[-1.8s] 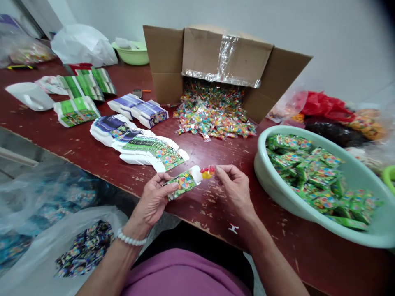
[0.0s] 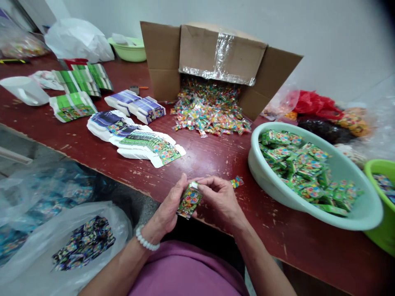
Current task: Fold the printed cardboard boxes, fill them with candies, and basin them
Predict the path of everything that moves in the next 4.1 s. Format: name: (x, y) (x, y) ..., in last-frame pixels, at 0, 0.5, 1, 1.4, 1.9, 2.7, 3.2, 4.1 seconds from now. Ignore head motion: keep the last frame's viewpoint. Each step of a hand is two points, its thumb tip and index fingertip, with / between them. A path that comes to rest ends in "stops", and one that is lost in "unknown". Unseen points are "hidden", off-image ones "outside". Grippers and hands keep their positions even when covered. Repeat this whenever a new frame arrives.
green printed candy box: (165, 151) (165, 151) (171, 149) (177, 157) (192, 200) (196, 200) (200, 205) (205, 198)
left hand: (188, 175)/(203, 180) (189, 174)/(199, 177) (172, 155)/(166, 152) (180, 161)/(171, 160) (203, 211)/(208, 209) (204, 208)/(202, 218) (209, 218)/(205, 216) (208, 200)/(204, 184)
right hand: (197, 185)/(195, 188) (188, 211)/(191, 182) unknown

